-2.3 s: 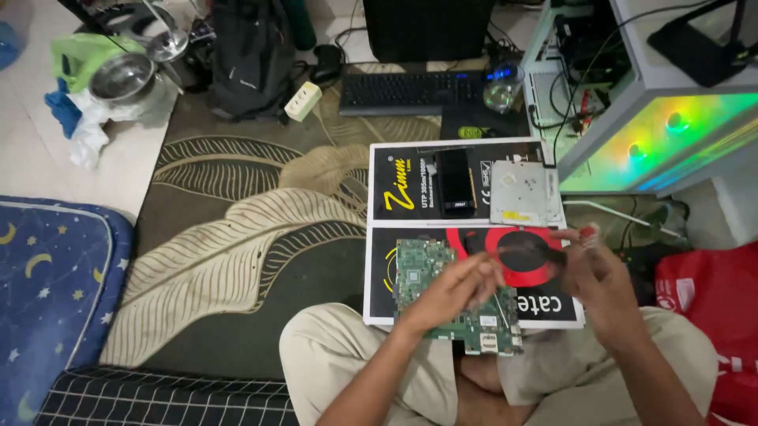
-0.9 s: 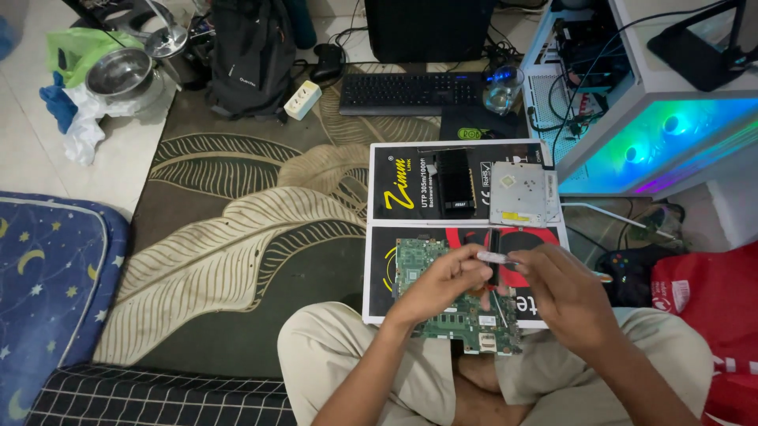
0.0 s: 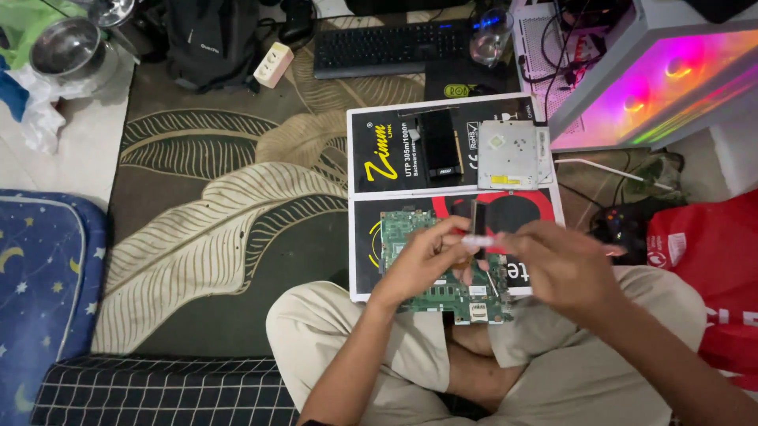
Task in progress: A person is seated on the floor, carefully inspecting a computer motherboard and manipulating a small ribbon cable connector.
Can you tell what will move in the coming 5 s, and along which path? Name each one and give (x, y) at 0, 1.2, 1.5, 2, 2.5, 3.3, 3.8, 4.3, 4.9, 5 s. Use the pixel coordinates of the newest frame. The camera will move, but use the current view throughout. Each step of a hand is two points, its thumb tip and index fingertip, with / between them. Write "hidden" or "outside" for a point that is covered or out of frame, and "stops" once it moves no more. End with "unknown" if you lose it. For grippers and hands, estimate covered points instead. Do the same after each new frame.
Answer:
finned heatsink with copper heat pipe: (477, 232) (479, 235) (475, 231) (476, 229) (476, 223) (474, 228) (461, 226) (479, 240) (466, 215) (461, 216)
red and white toothbrush: (500, 243) (523, 227) (507, 237) (535, 212) (510, 241) (531, 232) (536, 208) (546, 213) (520, 201) (521, 210)
left hand: (468, 248)/(479, 237) (474, 251)/(480, 239) (473, 247)/(477, 233) (469, 242)/(477, 216) (469, 239)/(478, 211) (464, 237)/(471, 213) (452, 231)/(473, 220) (454, 231)/(500, 243) (453, 219)/(465, 221) (451, 217)/(459, 223)
right hand: (525, 252)/(499, 237) (522, 223)/(513, 222) (508, 231)/(503, 230) (533, 215)/(531, 211) (512, 246)/(510, 235) (533, 240)/(530, 230) (530, 228)/(527, 213) (520, 222)/(516, 214) (526, 218)/(515, 193) (529, 229)/(515, 194)

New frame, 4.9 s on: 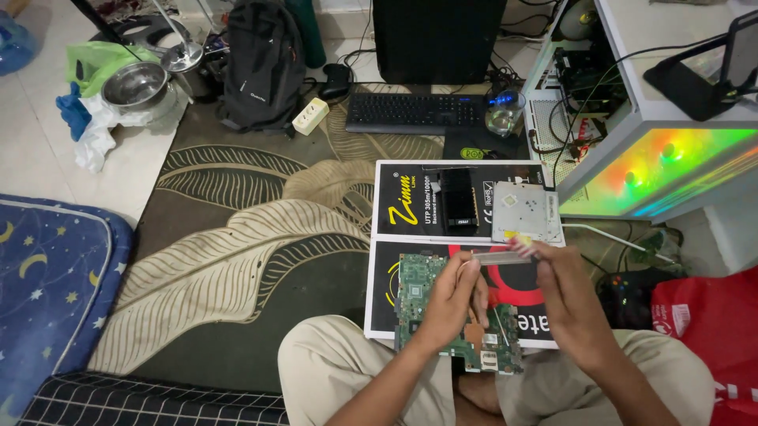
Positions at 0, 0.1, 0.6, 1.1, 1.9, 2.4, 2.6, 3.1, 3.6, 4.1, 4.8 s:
finned heatsink with copper heat pipe: (486, 263) (482, 263) (485, 260) (475, 255) (463, 256) (467, 253) (482, 260) (503, 274) (518, 283) (507, 290) (484, 272)
red and white toothbrush: (535, 254) (537, 263) (542, 262) (533, 256) (519, 260) (526, 254) (545, 257) (591, 256) (569, 259) (558, 275) (544, 270)
left hand: (474, 265)/(484, 268) (472, 263)/(479, 270) (471, 262)/(480, 263) (460, 259)/(472, 260) (442, 256)/(460, 253) (449, 256)/(465, 252) (455, 259)/(475, 257) (488, 280)/(502, 249) (493, 291)/(511, 282) (509, 300)/(516, 283) (499, 282)/(499, 276)
right hand: (541, 271)/(531, 247) (543, 281)/(532, 248) (548, 280)/(543, 274) (536, 275)/(535, 270) (530, 274)/(518, 272) (533, 272)/(524, 265) (538, 260)/(545, 242) (560, 266)/(556, 261) (553, 274)/(552, 280) (543, 278)/(536, 294) (553, 291)/(550, 273)

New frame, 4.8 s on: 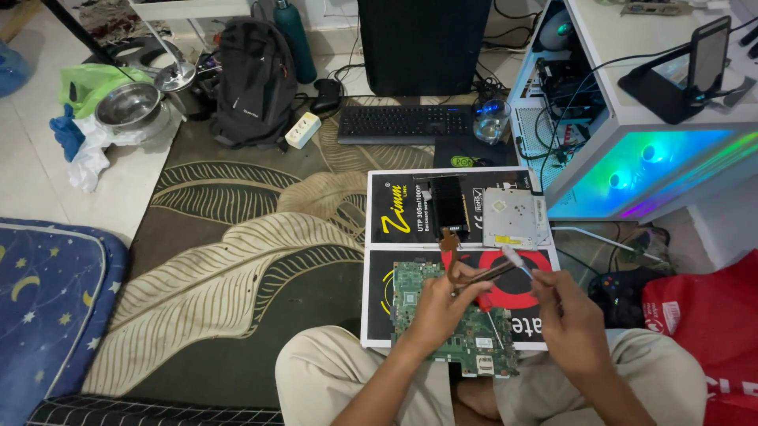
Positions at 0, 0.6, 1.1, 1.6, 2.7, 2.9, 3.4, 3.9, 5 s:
red and white toothbrush: (529, 273) (528, 277) (517, 287) (503, 295) (501, 293) (505, 292) (522, 280) stops
left hand: (486, 287)/(486, 281) (485, 286)/(482, 286) (477, 284)/(474, 280) (474, 284)/(474, 275) stops
right hand: (540, 294)/(535, 277) (536, 295)/(533, 281) (523, 302)/(514, 289) (512, 309)/(504, 301) (510, 308)/(504, 299) (513, 307)/(505, 298) (528, 299)/(522, 281) (529, 292)/(526, 276) (529, 289)/(525, 274)

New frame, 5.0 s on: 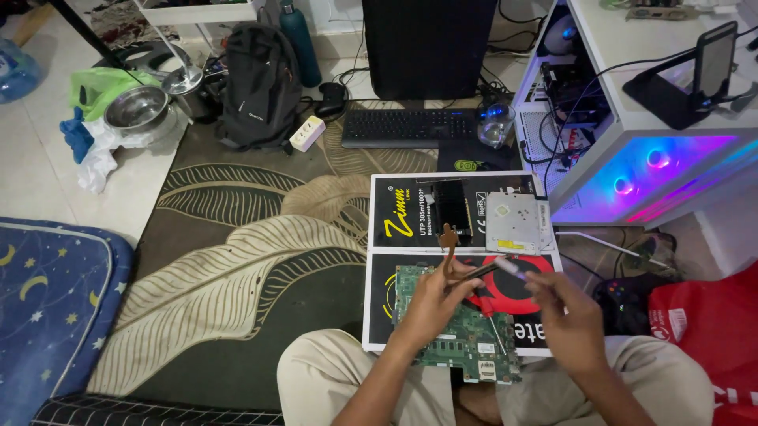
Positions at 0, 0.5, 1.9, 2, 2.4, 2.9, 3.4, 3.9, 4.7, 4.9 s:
finned heatsink with copper heat pipe: (467, 275) (463, 271) (456, 269) (457, 269) (462, 268) (460, 265) (464, 269) (463, 270) (471, 286) (480, 286)
red and white toothbrush: (529, 279) (528, 277) (509, 286) (511, 282) (524, 279) (531, 275) (526, 272) (529, 270) (542, 287) (565, 277)
left hand: (476, 284)/(476, 273) (471, 279)/(471, 258) (472, 279)/(473, 265) (471, 278)/(468, 266) (472, 277)/(472, 267) (467, 273)/(463, 269) (471, 278)/(471, 266) (470, 278)/(468, 266) (488, 302)/(483, 294) (469, 295)/(478, 254)
right hand: (533, 292)/(529, 277) (537, 293)/(534, 278) (516, 296)/(511, 288) (522, 293)/(514, 281) (531, 288)/(527, 282) (535, 288)/(533, 276) (530, 284)/(528, 274) (536, 283)/(534, 271) (521, 300)/(518, 285) (546, 281)/(539, 273)

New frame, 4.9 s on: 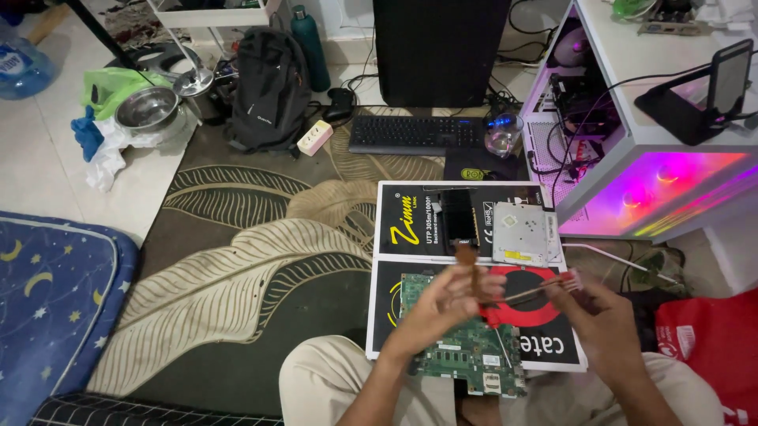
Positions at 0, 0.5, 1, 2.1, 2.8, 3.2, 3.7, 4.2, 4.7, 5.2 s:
finned heatsink with copper heat pipe: (488, 298) (467, 306) (484, 334) (514, 315) (490, 276) (488, 274) (475, 260) (466, 271) (481, 279) (486, 281)
red and white toothbrush: (573, 291) (517, 305) (525, 298) (555, 307) (569, 304) (568, 305) (541, 313) (536, 292) (516, 291) (531, 284)
left hand: (478, 307)/(487, 266) (444, 264)/(457, 264) (486, 295)/(507, 288) (500, 318)/(518, 307) (467, 286)/(470, 271) (464, 283)/(431, 299) (457, 269)/(469, 258) (461, 273)/(475, 271) (476, 289)/(491, 277) (477, 294)/(493, 283)
right hand: (554, 295)/(547, 286) (510, 324)/(511, 302) (537, 312)/(534, 303) (534, 320)/(530, 314) (548, 318)/(543, 303) (548, 320)/(545, 307) (520, 328)/(529, 302) (541, 316)/(527, 295) (531, 313)/(530, 297) (540, 305)/(543, 291)

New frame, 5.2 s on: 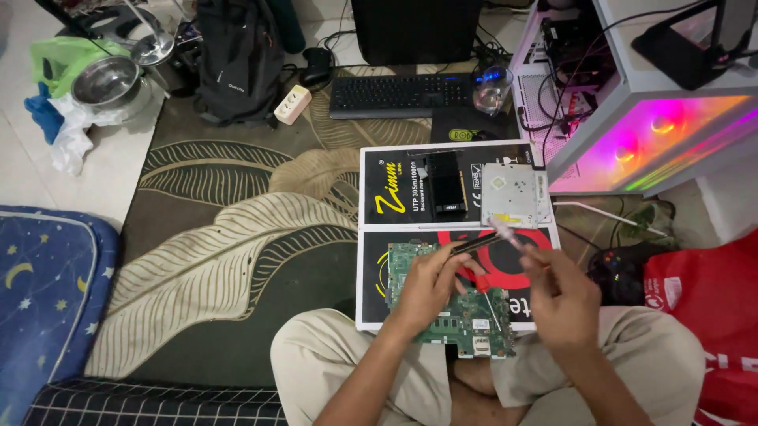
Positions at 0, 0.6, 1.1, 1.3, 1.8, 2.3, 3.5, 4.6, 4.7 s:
finned heatsink with copper heat pipe: (471, 245) (477, 249) (466, 248) (469, 253) (471, 252) (468, 248) (513, 274) (507, 261) (508, 273)
red and white toothbrush: (519, 245) (517, 241) (504, 258) (510, 252) (507, 265) (506, 273) (589, 236) (538, 248) (530, 255)
left hand: (463, 258)/(479, 246) (462, 264)/(473, 247) (462, 260)/(476, 240) (468, 264)/(483, 242) (464, 264)/(478, 242) (464, 263)/(472, 242) (475, 291)/(484, 265) (501, 297)/(502, 259) (503, 294)/(505, 297)
right hand: (528, 266)/(531, 251) (523, 264)/(524, 247) (515, 286)/(513, 263) (520, 284)/(519, 260) (517, 294)/(516, 275) (514, 301)/(513, 281) (551, 268)/(557, 262) (524, 279)/(522, 258) (518, 280)/(514, 262)

